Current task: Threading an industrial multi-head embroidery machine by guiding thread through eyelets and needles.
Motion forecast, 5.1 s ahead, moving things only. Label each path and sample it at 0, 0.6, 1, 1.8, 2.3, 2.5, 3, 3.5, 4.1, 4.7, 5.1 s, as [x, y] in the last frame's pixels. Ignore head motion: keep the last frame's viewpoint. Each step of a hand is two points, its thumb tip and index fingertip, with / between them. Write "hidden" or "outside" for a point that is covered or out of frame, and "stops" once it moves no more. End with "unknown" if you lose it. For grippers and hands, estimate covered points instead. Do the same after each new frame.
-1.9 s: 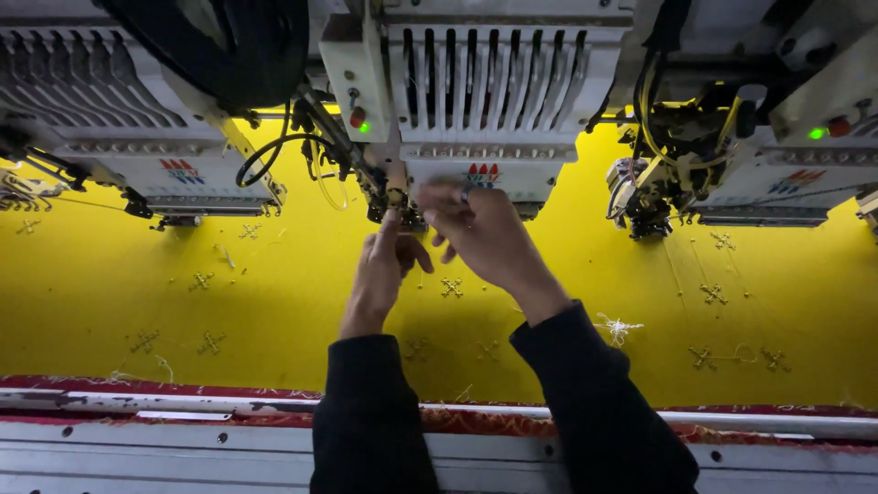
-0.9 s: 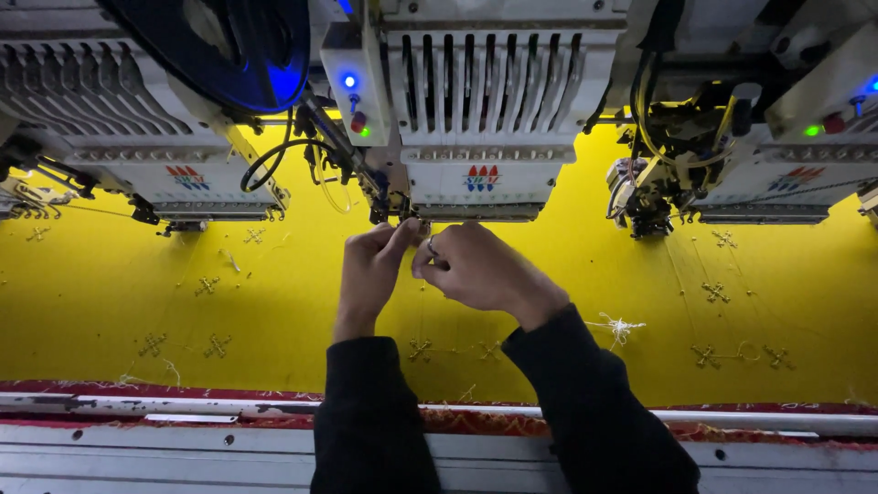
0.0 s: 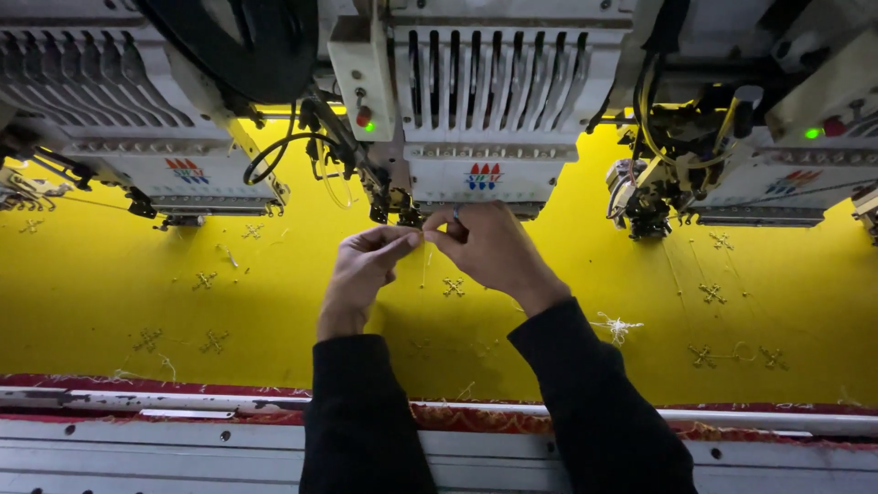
thin white embroidery thread: [423, 235] [430, 204] [430, 206] [432, 210] [426, 237] [429, 230] stops
left hand: [424, 237]/[419, 235] [417, 211]/[420, 226] [417, 209]/[419, 227] [423, 214]/[425, 224] [422, 237]/[423, 242] [414, 225]/[418, 229] [424, 222]/[429, 225] stops
right hand: [438, 235]/[426, 226] [448, 199]/[444, 197] [450, 200]/[446, 199] [437, 205]/[432, 202] [433, 243]/[429, 240] [441, 237]/[438, 236] [433, 229]/[436, 228] stops

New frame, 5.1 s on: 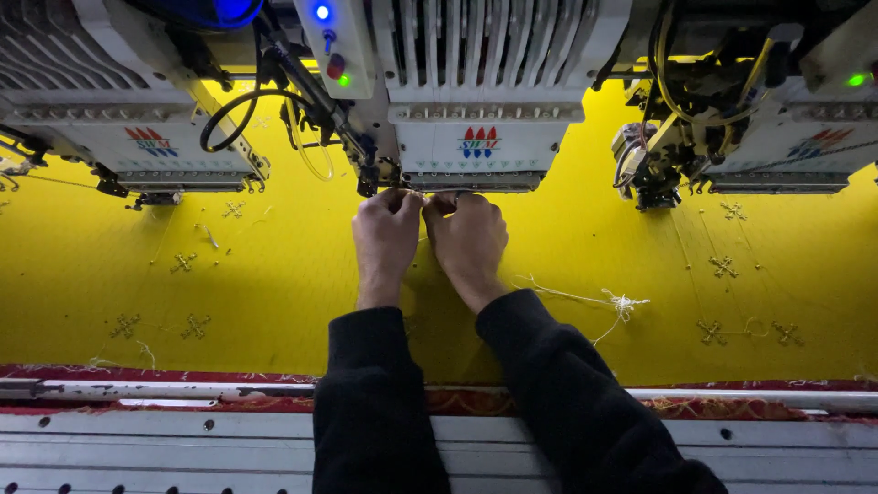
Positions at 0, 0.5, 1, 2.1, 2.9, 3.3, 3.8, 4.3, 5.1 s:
left hand: [417, 196]/[422, 196] [416, 197]/[425, 187] [409, 198]/[411, 190] [371, 196]/[384, 203] [412, 216]/[418, 218] stops
right hand: [428, 201]/[436, 203] [432, 198]/[440, 197] [431, 210]/[437, 195] [430, 217]/[430, 204] [427, 215]/[428, 212] [430, 214]/[422, 199] [433, 213]/[428, 199] [430, 221]/[430, 199] [427, 214]/[435, 199]

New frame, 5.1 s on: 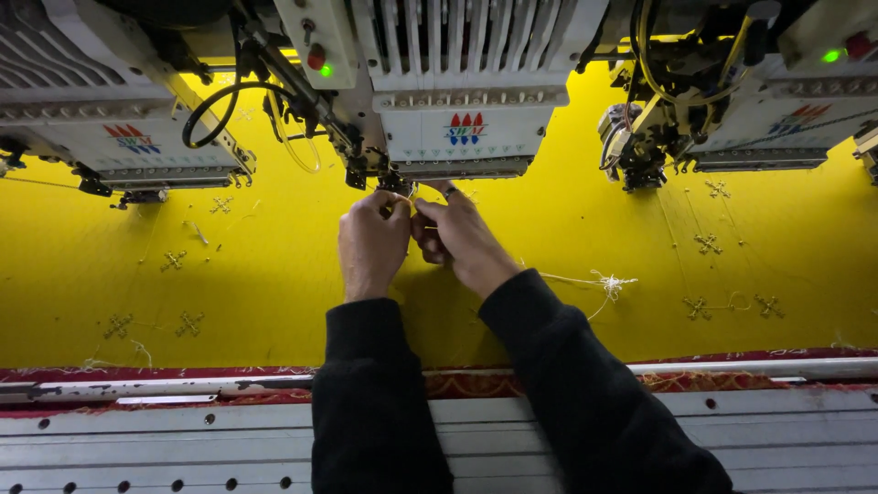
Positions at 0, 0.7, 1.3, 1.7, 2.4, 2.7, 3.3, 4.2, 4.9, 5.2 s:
thin white embroidery thread: [412, 195] [419, 187] [413, 184] [411, 187] [405, 186] [411, 184] [407, 185] [413, 193] [423, 188] [430, 189]
left hand: [403, 203]/[408, 202] [401, 187]/[421, 186] [383, 195]/[400, 202] [380, 195]/[395, 203] [378, 196]/[393, 204] [376, 197]/[391, 203] [379, 198]/[393, 206] [383, 203]/[390, 209] [390, 208]/[379, 193] [409, 188]/[432, 188]
right hand: [420, 199]/[427, 184] [434, 194]/[427, 185] [431, 199]/[423, 185] [430, 201]/[421, 189] [417, 183]/[428, 181] [426, 173]/[426, 179] [419, 180]/[423, 185] [436, 184]/[420, 193] [436, 183]/[435, 192] [434, 191]/[429, 202]

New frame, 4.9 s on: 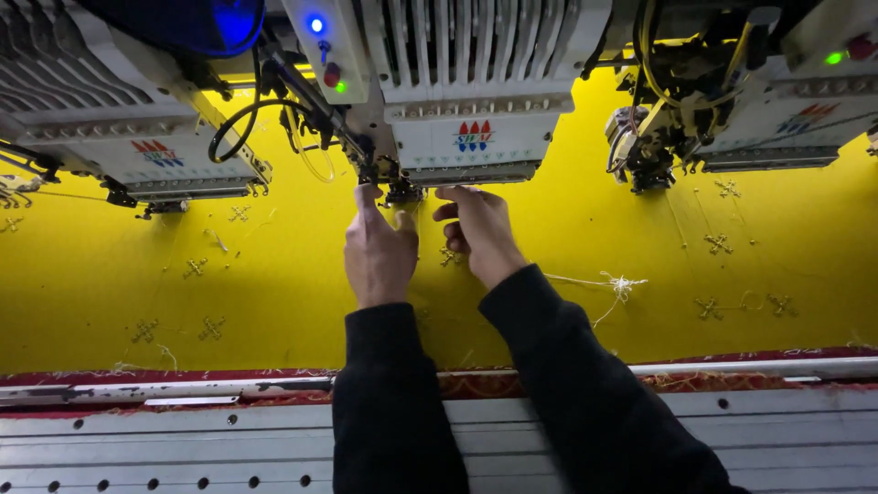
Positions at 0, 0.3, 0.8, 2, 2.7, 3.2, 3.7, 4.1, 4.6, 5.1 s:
thin white embroidery thread: [428, 196] [435, 197] [431, 199] [431, 220] [426, 167] [432, 223] [448, 213] [448, 192] [469, 203] [443, 187]
left hand: [396, 216]/[386, 202] [414, 197]/[436, 196] [420, 185]/[432, 176] [420, 199]/[431, 212] [408, 183]/[454, 228] [435, 195]/[442, 226] [447, 206]/[447, 221] [438, 202]/[438, 205] [463, 227]/[473, 220] [436, 190]/[443, 184]
right hand: [441, 191]/[440, 199] [439, 199]/[435, 210] [443, 205]/[439, 211] [438, 219]/[438, 228] [452, 164]/[442, 154] [444, 227]/[435, 226] [459, 218]/[451, 210] [466, 180]/[459, 173] [466, 176]/[463, 170] [464, 176]/[459, 178]

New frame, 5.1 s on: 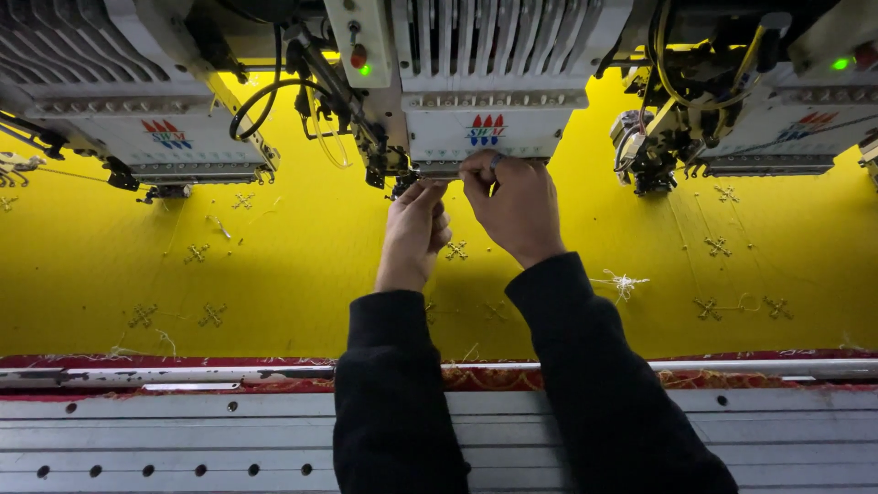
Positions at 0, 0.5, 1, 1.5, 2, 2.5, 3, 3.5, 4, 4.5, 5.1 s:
thin white embroidery thread: [451, 180] [455, 180] [448, 189] [445, 210] [465, 199] [464, 204] [427, 200] [445, 196] stops
left hand: [444, 183]/[451, 178] [451, 183]/[459, 181] [434, 199]/[439, 204] [436, 201]/[438, 211] [448, 205]/[460, 181] [454, 204]/[454, 201] [393, 203]/[379, 226] [428, 189]/[435, 185] [436, 198]/[442, 181] [436, 196]/[442, 180] [447, 189]/[452, 174]
right hand: [472, 170]/[468, 171] [471, 171]/[466, 171] [465, 173]/[456, 170] [451, 211]/[449, 205] [478, 202]/[476, 202] [476, 204]/[474, 206] [463, 199]/[460, 201] [457, 195]/[457, 196] stops

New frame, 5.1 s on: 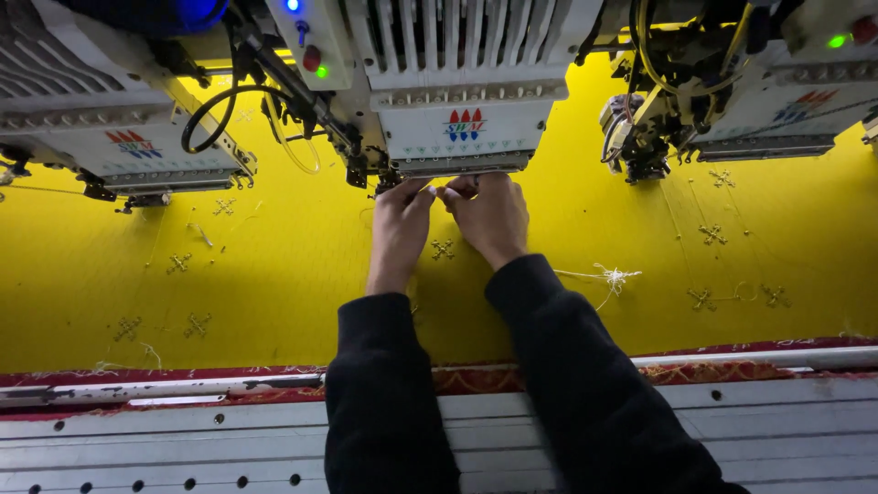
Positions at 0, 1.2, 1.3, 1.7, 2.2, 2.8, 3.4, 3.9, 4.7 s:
thin white embroidery thread: [435, 191] [409, 199] [420, 196] [411, 192] [437, 200] [442, 189] [430, 187] [402, 211] hidden
left hand: [430, 186]/[436, 169] [337, 194]/[344, 198] [389, 196]/[390, 207] [330, 190]/[340, 199] [412, 202]/[434, 194] [422, 179]/[441, 157] [398, 166]/[407, 157] [383, 185]/[392, 181] [343, 200]/[351, 195]
right hand: [445, 190]/[445, 188] [449, 199]/[447, 193] [448, 197]/[446, 191] [448, 198]/[447, 193] [452, 207]/[446, 196] [451, 211]/[446, 199] [449, 206]/[446, 199] [417, 230]/[411, 220] [383, 240]/[388, 240]

